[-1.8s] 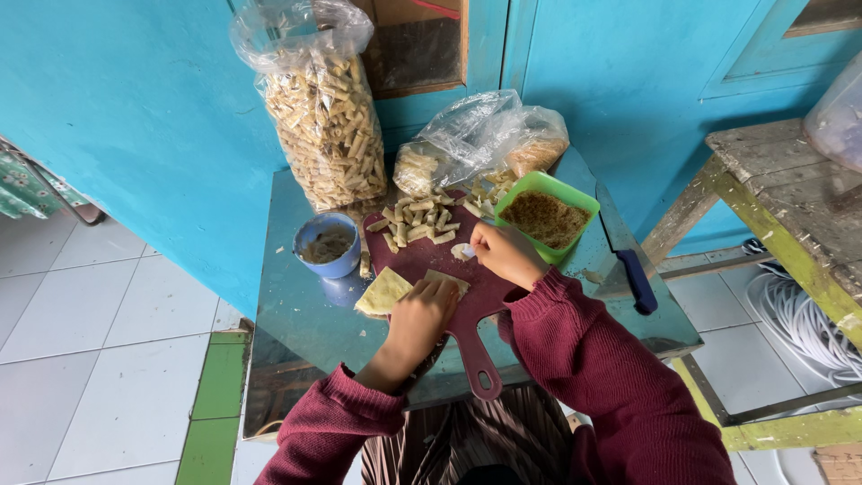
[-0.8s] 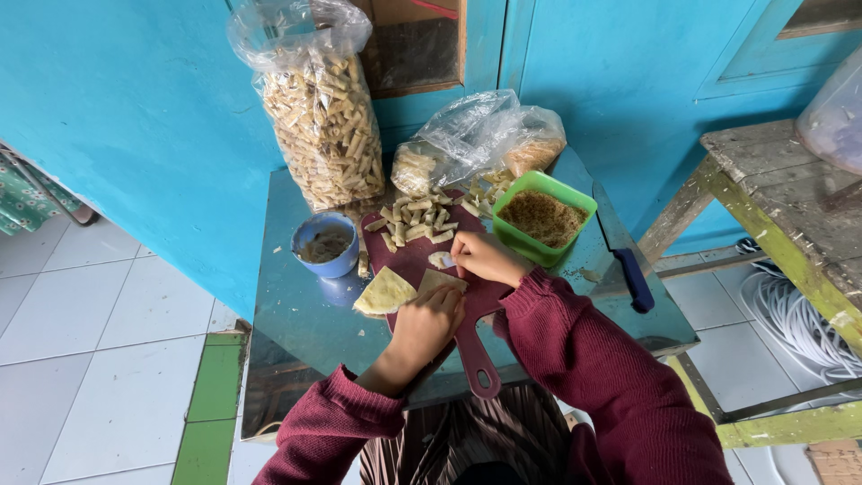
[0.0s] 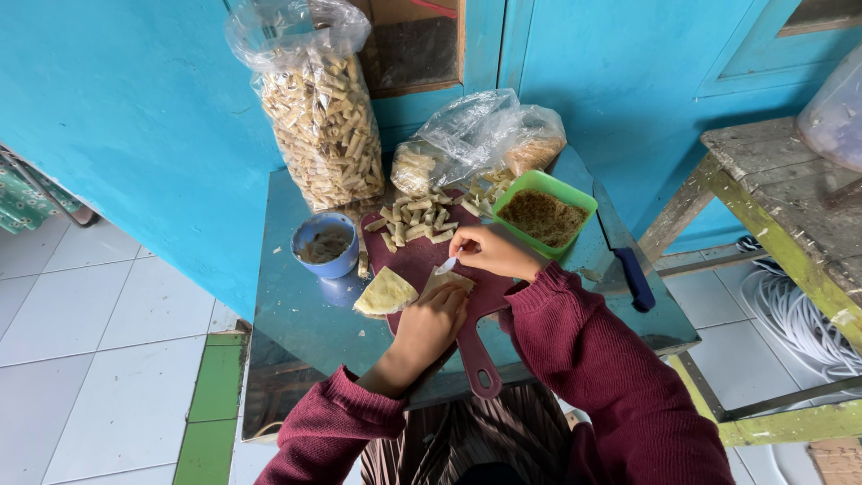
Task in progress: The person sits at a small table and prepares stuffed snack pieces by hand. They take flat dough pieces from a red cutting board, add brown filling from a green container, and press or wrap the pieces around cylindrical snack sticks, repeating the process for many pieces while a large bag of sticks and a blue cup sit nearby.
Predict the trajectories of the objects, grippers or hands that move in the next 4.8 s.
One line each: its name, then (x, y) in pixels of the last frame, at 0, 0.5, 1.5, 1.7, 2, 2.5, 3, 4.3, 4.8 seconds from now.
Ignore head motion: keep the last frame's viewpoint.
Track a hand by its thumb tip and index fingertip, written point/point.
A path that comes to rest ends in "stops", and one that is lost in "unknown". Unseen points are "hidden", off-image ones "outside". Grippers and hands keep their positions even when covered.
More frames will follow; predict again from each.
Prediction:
small white plastic paste pouch: (446, 265) (446, 261) (440, 259) (442, 260) (449, 251) stops
left hand: (463, 303)/(461, 292) (463, 304)/(462, 291) (464, 304)/(461, 294) (464, 304)/(461, 293) (463, 305)/(462, 294) (463, 305)/(464, 291) (413, 282)/(410, 277) (446, 302)/(423, 285) (435, 294)/(422, 284)
right hand: (459, 256)/(455, 252) (454, 248)/(451, 244) (446, 245)/(446, 244) (448, 246)/(448, 244) (454, 239)/(455, 240) (481, 255)/(461, 242) (526, 213)/(529, 212) (447, 294)/(442, 289) (441, 286)/(444, 283)

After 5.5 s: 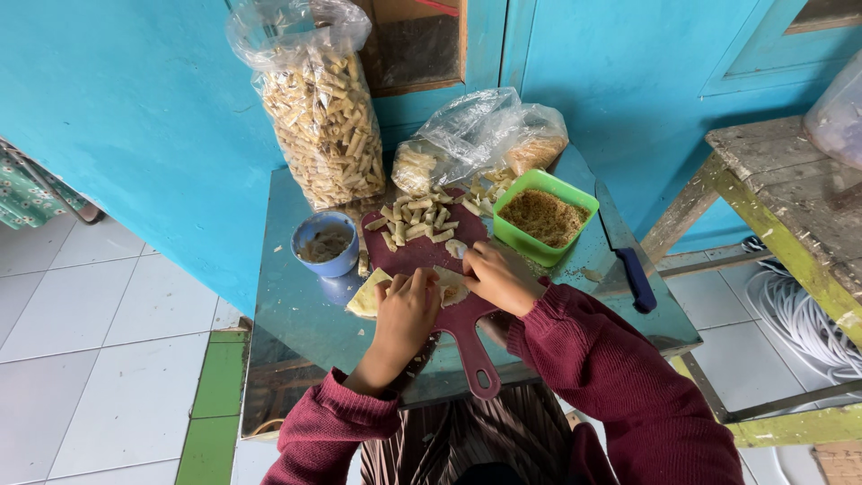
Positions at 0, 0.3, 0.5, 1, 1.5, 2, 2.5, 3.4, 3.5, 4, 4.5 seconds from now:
left hand: (437, 287)/(433, 278) (444, 292)/(437, 291) (447, 295)/(437, 284) (444, 308)/(433, 292) (437, 308)/(437, 292) (436, 288)/(433, 285) (440, 286)/(432, 279) (438, 288)/(436, 280) (437, 287)/(437, 279) (441, 291)/(433, 280) (417, 280)/(428, 263)
right hand: (468, 279)/(474, 272) (464, 281)/(470, 274) (450, 286)/(454, 275) (458, 294)/(449, 293) (456, 313)/(450, 291) (451, 297)/(450, 286) (447, 286)/(450, 282) (451, 288)/(453, 283) (450, 288)/(451, 282) (452, 290)/(454, 281) (461, 284)/(450, 272)

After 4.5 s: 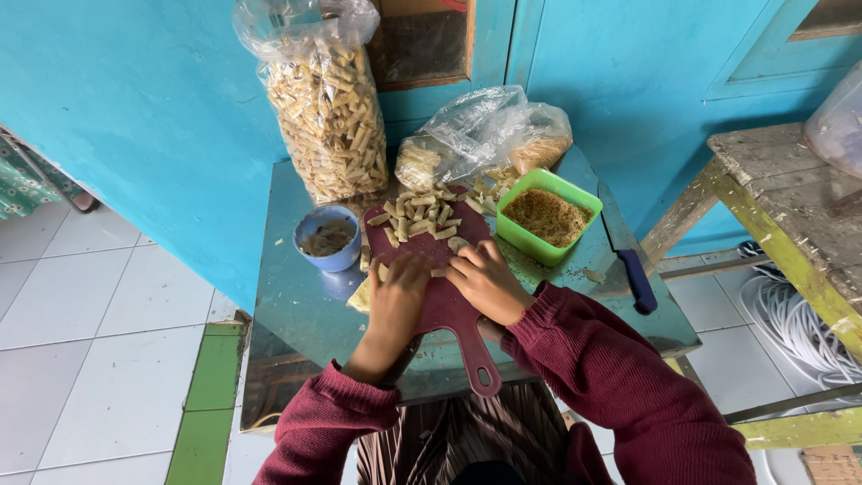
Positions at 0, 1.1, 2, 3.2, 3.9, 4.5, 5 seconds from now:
small white plastic paste pouch: (457, 244) (457, 244) (457, 244) (457, 244) (457, 245) (460, 266) (462, 263)
thin triangular dough wrapper: hidden (395, 291) (390, 286) (401, 286) (459, 282) stops
left hand: (416, 276)/(428, 259) (391, 282)/(393, 278) (391, 282)/(390, 282) (399, 261)/(397, 250) (457, 300)/(457, 290) stops
right hand: (460, 282)/(449, 270) (417, 284)/(412, 280) (402, 292)/(402, 286) (418, 276)/(414, 265) (460, 248)/(470, 242) (474, 264)/(468, 262) (485, 266)/(473, 265)

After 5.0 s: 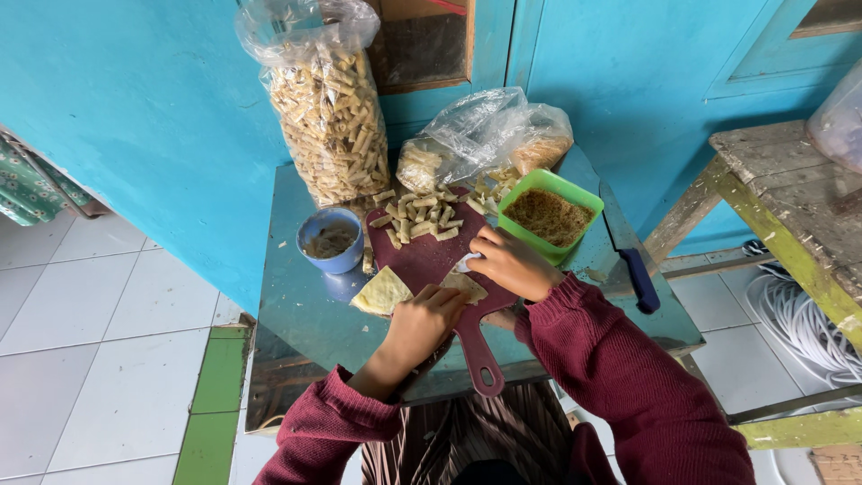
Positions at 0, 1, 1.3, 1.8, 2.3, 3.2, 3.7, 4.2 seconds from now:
small white plastic paste pouch: (465, 264) (463, 257) (458, 264) (462, 247) stops
left hand: (461, 307)/(463, 296) (460, 307)/(464, 297) (461, 306)/(465, 296) (466, 306)/(463, 293) (465, 304)/(464, 297) (443, 305)/(429, 302) (446, 304)/(429, 298) (447, 302)/(435, 296)
right hand: (487, 267)/(476, 266) (481, 264)/(472, 260) (480, 271)/(466, 268) (475, 244)/(474, 238) (493, 226)/(500, 232) (532, 216)/(535, 220) (468, 257)/(477, 257) (460, 295)/(458, 290)

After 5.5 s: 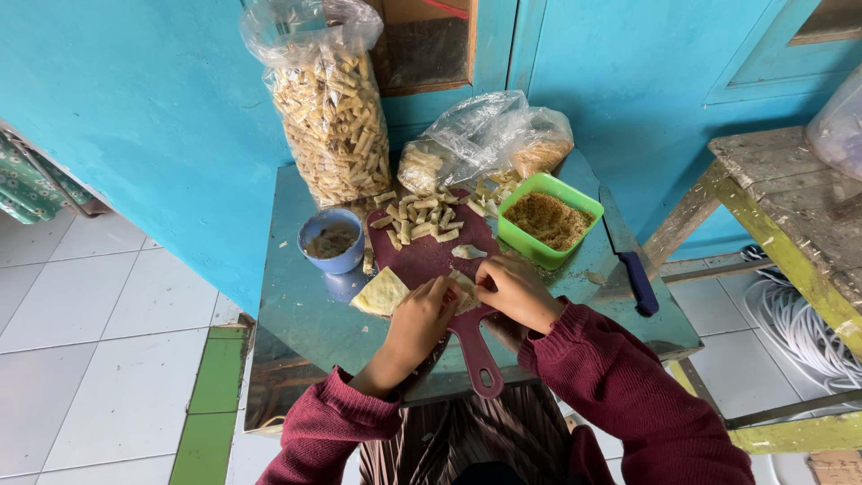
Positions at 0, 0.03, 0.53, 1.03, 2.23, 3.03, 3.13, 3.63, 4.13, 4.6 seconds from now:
thin triangular dough wrapper: (463, 292) (463, 292) (462, 292) (459, 291) (458, 289) (455, 281) (456, 282) (454, 277) (453, 280) (444, 273)
left hand: (458, 298)/(452, 289) (458, 298)/(453, 290) (461, 299)/(453, 284) (460, 301)/(451, 283) (454, 293)/(447, 285) (453, 291)/(449, 282) (452, 290)/(449, 281) (452, 288)/(449, 279) (445, 290)/(448, 277) (383, 268)/(394, 260)
right hand: (478, 290)/(484, 283) (477, 288)/(484, 282) (475, 287)/(471, 283) (467, 297)/(469, 289) (467, 293)/(465, 287) (468, 292)/(465, 285) (468, 290)/(466, 284) (463, 288)/(463, 280) (466, 286)/(463, 277) (457, 278)/(453, 266)

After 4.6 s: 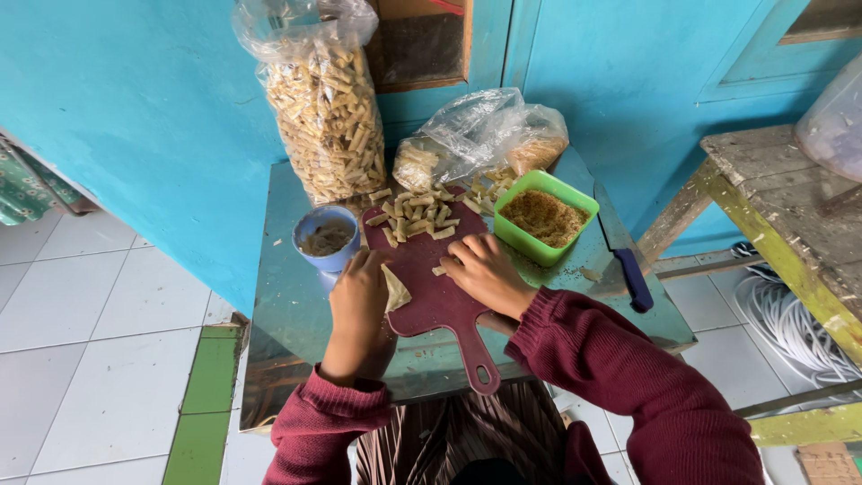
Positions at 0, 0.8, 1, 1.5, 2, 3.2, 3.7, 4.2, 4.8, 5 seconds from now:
small white plastic paste pouch: (461, 249) (461, 249) (461, 249) (459, 249) (458, 249) (435, 266) (435, 271) (434, 267) (456, 247) (458, 249)
thin triangular dough wrapper: hidden (393, 286) (381, 283) (364, 270) (446, 286) stops
left hand: (378, 266)/(389, 258) (392, 288)/(385, 282) (372, 268)/(363, 267) (347, 245)/(338, 241) (445, 282)/(439, 277) (437, 312)/(448, 300) stops
right hand: (452, 275)/(448, 264) (420, 298)/(405, 294) (418, 299)/(406, 294) (430, 274)/(425, 267) (466, 251)/(473, 245) (450, 270)/(445, 267) (459, 283)/(450, 279) (458, 276)/(449, 275) (468, 250)/(473, 250) (494, 208)/(499, 213)

